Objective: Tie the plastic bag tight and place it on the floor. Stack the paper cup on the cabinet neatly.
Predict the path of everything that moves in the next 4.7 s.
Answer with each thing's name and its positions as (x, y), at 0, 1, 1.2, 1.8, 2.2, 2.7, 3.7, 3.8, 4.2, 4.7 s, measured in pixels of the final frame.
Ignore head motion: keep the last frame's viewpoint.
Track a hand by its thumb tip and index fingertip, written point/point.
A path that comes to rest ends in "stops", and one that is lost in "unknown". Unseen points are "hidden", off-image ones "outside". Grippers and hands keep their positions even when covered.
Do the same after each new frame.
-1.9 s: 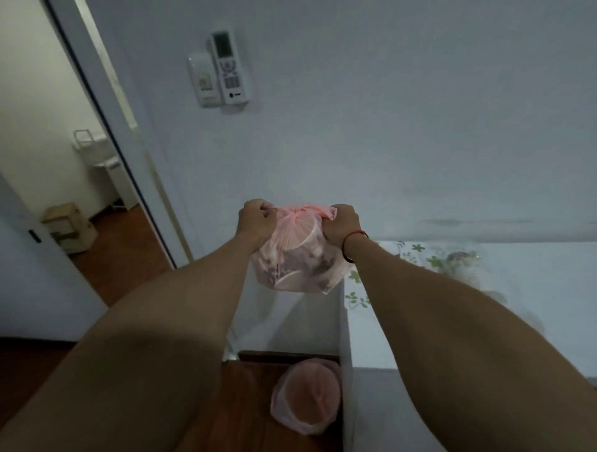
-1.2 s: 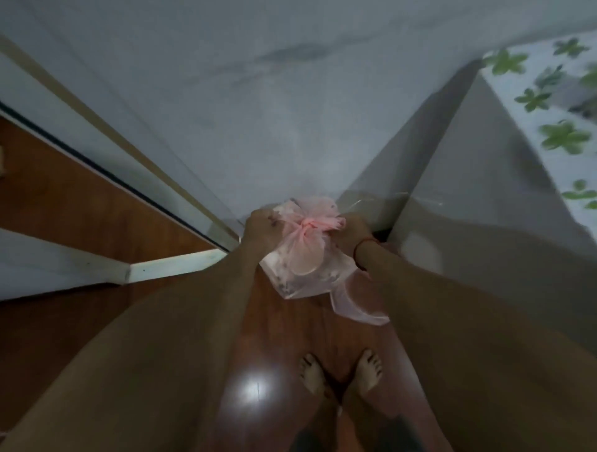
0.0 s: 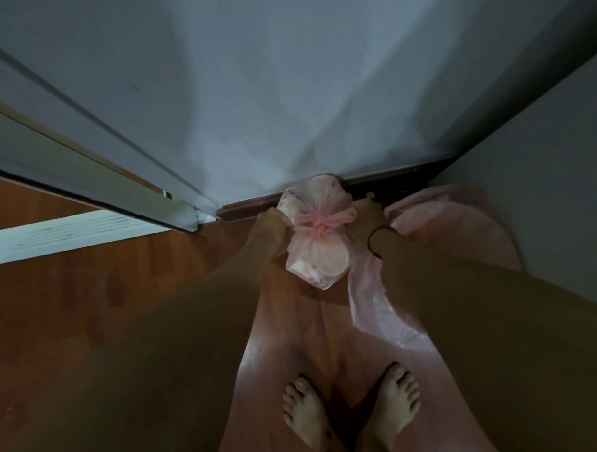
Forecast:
tied pink plastic bag: (317, 233) (320, 234) (316, 240) (322, 263) (322, 263) (322, 263) hidden hidden hidden hidden
left hand: (291, 229)/(287, 227) (295, 232)/(287, 225) (288, 221)/(283, 221) (269, 72)/(236, 86) unknown
right hand: (333, 220)/(349, 224) (342, 219)/(350, 212) (345, 217)/(348, 209) (363, 61)/(383, 71) unknown

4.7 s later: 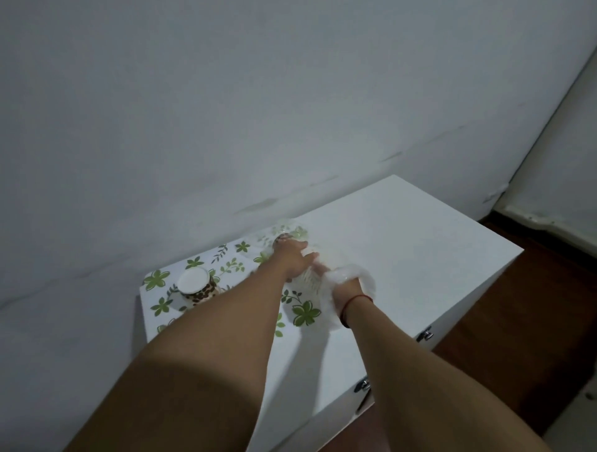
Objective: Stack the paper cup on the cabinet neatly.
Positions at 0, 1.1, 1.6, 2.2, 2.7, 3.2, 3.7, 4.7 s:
stack of patterned paper cups: (317, 270) (316, 276) (319, 273) (323, 282) (341, 275) (330, 300) (333, 314) (188, 250)
stack of patterned paper cups: (287, 242) (293, 243) (300, 235) (305, 238) stops
clear plastic wrapper: (325, 269) (313, 268) (316, 267) (309, 271) (322, 263) (307, 253) stops
left hand: (318, 249)/(305, 238) (309, 259)/(294, 241) (313, 255)/(305, 233) (312, 295)/(314, 298) (324, 307)/(329, 303) (315, 306)/(322, 312) (322, 301)/(327, 312) (152, 221)/(172, 235)
right hand: (328, 279)/(331, 279) (319, 286)/(334, 282) (323, 288)/(329, 289) (322, 293)/(328, 290) (341, 280)/(343, 285) (328, 277)/(341, 297) (331, 322)/(338, 312) (177, 274)/(191, 226)

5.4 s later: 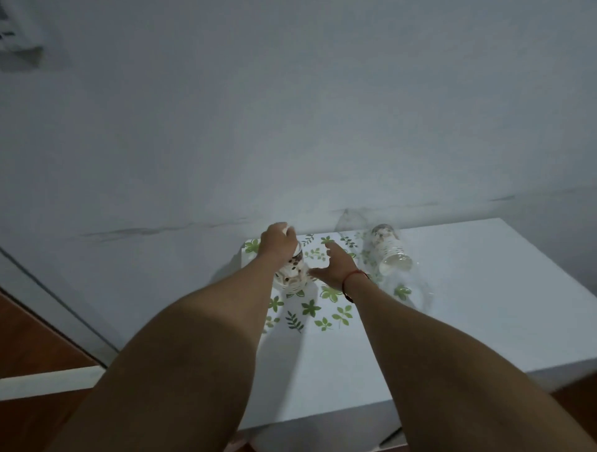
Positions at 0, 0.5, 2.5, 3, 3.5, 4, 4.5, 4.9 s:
stack of patterned paper cups: (390, 248) (390, 248) hidden (403, 259) (413, 281) (406, 292) (412, 312) (405, 322)
clear plastic wrapper: (390, 262) (390, 262) (389, 269) (400, 273) (403, 263) (400, 254) (399, 257) (400, 260)
left hand: (290, 228)/(287, 230) (387, 238)/(391, 249) (366, 247)/(358, 246) (386, 267)/(385, 271) (385, 263)/(377, 261) (405, 270)/(408, 289) (376, 269)/(367, 276) (384, 277)/(382, 306)
right hand: (308, 269)/(327, 242) (427, 289)/(431, 301) unknown

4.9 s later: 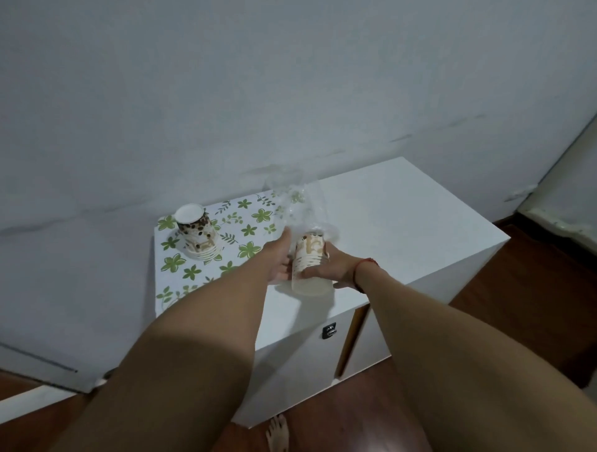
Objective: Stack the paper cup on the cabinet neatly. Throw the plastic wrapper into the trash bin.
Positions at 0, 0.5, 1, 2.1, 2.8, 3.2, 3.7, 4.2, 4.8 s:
stack of patterned paper cups: (311, 262) (297, 249) (233, 217) (184, 198) (182, 215) stops
clear plastic wrapper: (303, 207) (291, 207) (291, 207) (291, 207) (291, 207) (301, 226) (308, 261) (304, 270) (246, 134)
left hand: (285, 224)/(293, 253) (291, 233)/(295, 248) (221, 196)/(237, 216) (165, 174)/(181, 190) (158, 169)/(168, 177) (238, 170)/(239, 161) (291, 260)/(266, 222) (284, 262)/(273, 255) (208, 98)/(208, 100)
right hand: (294, 275)/(312, 247) (292, 274)/(296, 260) (222, 260)/(231, 222) (170, 220)/(185, 194) (230, 213)/(235, 203) (270, 241)/(285, 241) (329, 266)/(337, 232) (325, 264)/(347, 253) (279, 121)/(287, 103)

